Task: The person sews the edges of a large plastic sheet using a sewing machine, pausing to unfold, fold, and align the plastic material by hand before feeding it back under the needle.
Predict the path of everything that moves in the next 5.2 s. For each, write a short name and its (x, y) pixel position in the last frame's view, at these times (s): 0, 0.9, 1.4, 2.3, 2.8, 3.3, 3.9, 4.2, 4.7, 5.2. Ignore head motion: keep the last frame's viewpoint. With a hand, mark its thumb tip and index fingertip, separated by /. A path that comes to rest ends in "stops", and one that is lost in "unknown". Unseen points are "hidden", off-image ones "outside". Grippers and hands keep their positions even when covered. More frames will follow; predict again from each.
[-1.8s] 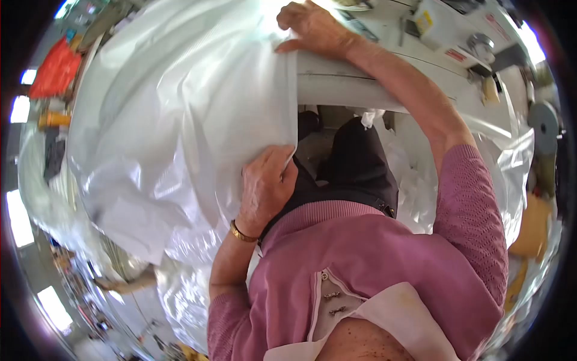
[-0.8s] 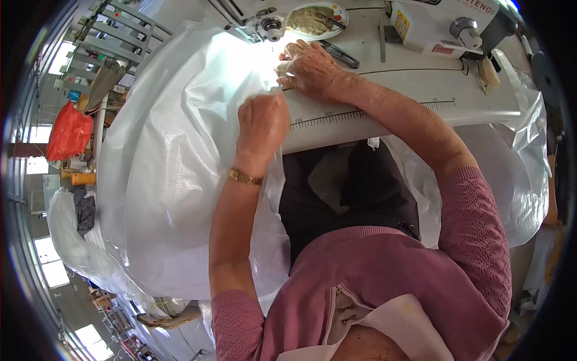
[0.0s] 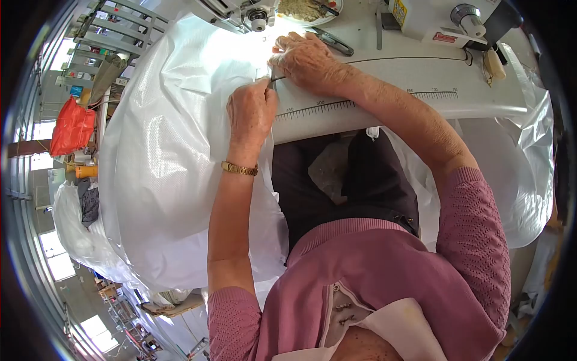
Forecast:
large white plastic sheet with clear liner: (185, 153) (176, 166) (194, 169) (193, 189) (176, 193) (187, 198) (191, 192) (187, 193) (218, 217) (238, 227)
left hand: (267, 88)/(265, 94) (270, 71)/(267, 73) (163, 63)/(172, 61) (126, 239)/(122, 238) (196, 226)/(190, 212) (228, 232)/(225, 219) (148, 198)/(147, 191) (245, 212)/(244, 204) (232, 271)/(228, 274) (254, 290)/(258, 302)
right hand: (277, 68)/(272, 61) (276, 58)/(279, 54) (282, 65)/(277, 54) (287, 81)/(272, 75) (181, 158)/(175, 128) (269, 186)/(278, 187) (260, 174)/(277, 173) (254, 188)/(261, 184) (294, 192)/(288, 191) (268, 263)/(255, 257)

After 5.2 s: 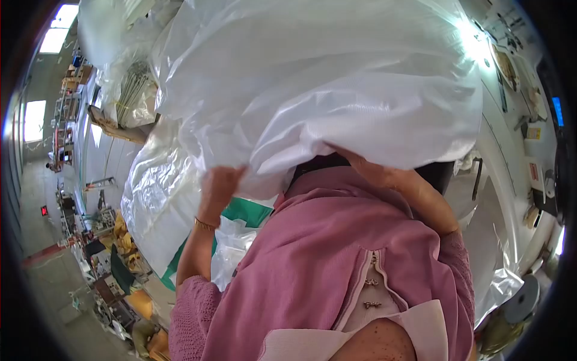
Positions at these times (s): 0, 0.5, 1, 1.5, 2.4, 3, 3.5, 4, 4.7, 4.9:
large white plastic sheet with clear liner: (320, 95) (302, 87) (318, 83) (371, 53) outside (369, 26) (355, 30) (369, 68) (363, 79) (361, 67)
left hand: (244, 167)/(232, 183) (195, 203)/(197, 200) (254, 130)/(268, 116) (345, 100)/(351, 99) outside outside (380, 155)/(389, 156) (317, 64)/(324, 39) (361, 151)/(352, 152) (319, 104)/(310, 103)
right hand: (335, 152)/(322, 134) (375, 52)/(372, 34) (406, 158)/(406, 148) (469, 245)/(469, 205) (384, 132)/(380, 141) (479, 147)/(475, 141) (456, 56)/(443, 57) (434, 241)/(424, 232) (452, 163)/(425, 131) (435, 169)/(423, 156)

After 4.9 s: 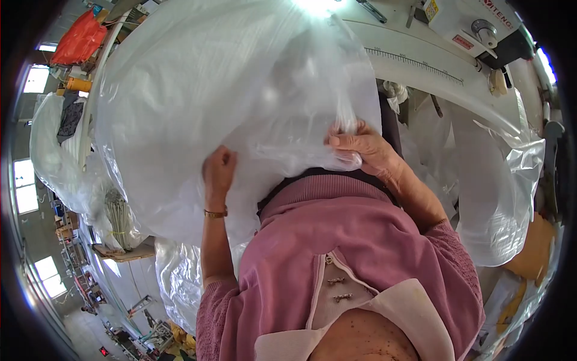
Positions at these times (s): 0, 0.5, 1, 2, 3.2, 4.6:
large white plastic sheet with clear liner: (230, 108) (221, 108) (233, 106) (236, 106) (233, 86) (241, 90)
left hand: (235, 153)/(229, 156) (298, 147)/(290, 140) (258, 145)/(253, 157) (261, 141)/(253, 152) (90, 70)/(98, 56) (338, 77)/(335, 81)
right hand: (333, 138)/(321, 134) (309, 149)/(297, 134) (337, 124)/(337, 127) (393, 121)/(391, 133) (236, 126)/(220, 96) (380, 111)/(384, 109)

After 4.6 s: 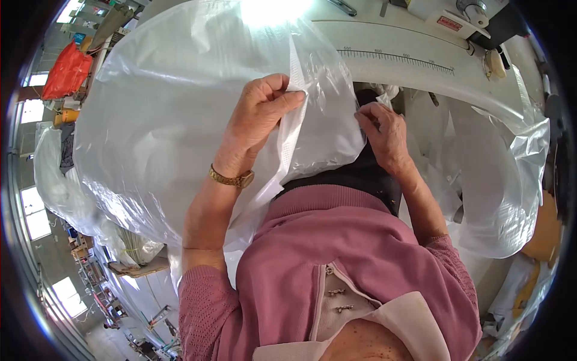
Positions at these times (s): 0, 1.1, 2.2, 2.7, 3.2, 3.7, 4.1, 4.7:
large white plastic sheet with clear liner: (207, 122) (208, 115) (204, 115) (194, 114) (189, 109) (193, 108) (160, 92) (159, 113)
left hand: (302, 94)/(300, 97) (275, 103)/(286, 105) (266, 99)/(265, 100) (267, 97)/(266, 101) (261, 96)/(264, 99) (228, 93)/(223, 96) (196, 81)/(191, 82) (223, 122)/(223, 117)
right hand: (360, 117)/(365, 114) (276, 150)/(285, 144) (347, 104)/(360, 108) (308, 140)/(319, 135) (263, 150)/(274, 141) (281, 107)/(284, 95) (167, 118)/(163, 105) (277, 33)/(275, 28)

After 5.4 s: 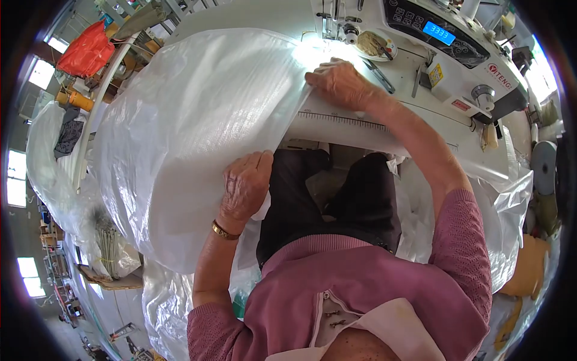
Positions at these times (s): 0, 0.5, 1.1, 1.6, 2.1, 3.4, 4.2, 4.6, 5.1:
large white plastic sheet with clear liner: (194, 140) (200, 140) (206, 142) (203, 142) (205, 142) (222, 139) (217, 135) (218, 124) (211, 135)
left hand: (264, 165)/(266, 157) (271, 166)/(271, 166) (276, 176)/(280, 150) (288, 162)/(284, 160) (273, 166)/(281, 147) (319, 174)/(323, 159) (319, 139)/(320, 135) (324, 108)/(324, 108) (324, 106)/(316, 77)
right hand: (317, 87)/(314, 81) (327, 70)/(321, 68) (318, 71)/(318, 64) (328, 73)/(321, 71) (321, 71)/(323, 67) (325, 87)/(328, 75) (331, 76)/(327, 72) (332, 80)/(326, 76) (334, 80)/(331, 71)

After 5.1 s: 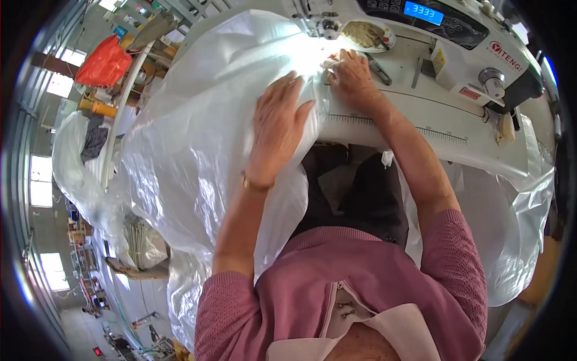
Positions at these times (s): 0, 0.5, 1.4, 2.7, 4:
large white plastic sheet with clear liner: (212, 140) (228, 136) (226, 140) (242, 162) (242, 175)
left hand: (310, 105)/(299, 79) (232, 94)/(227, 79) (231, 91)/(229, 76) (245, 197)/(233, 188) (299, 301)/(311, 287)
right hand: (329, 77)/(326, 67) (308, 172)/(301, 160) (282, 160)/(288, 163) (280, 196)/(286, 185) (245, 206)/(238, 189)

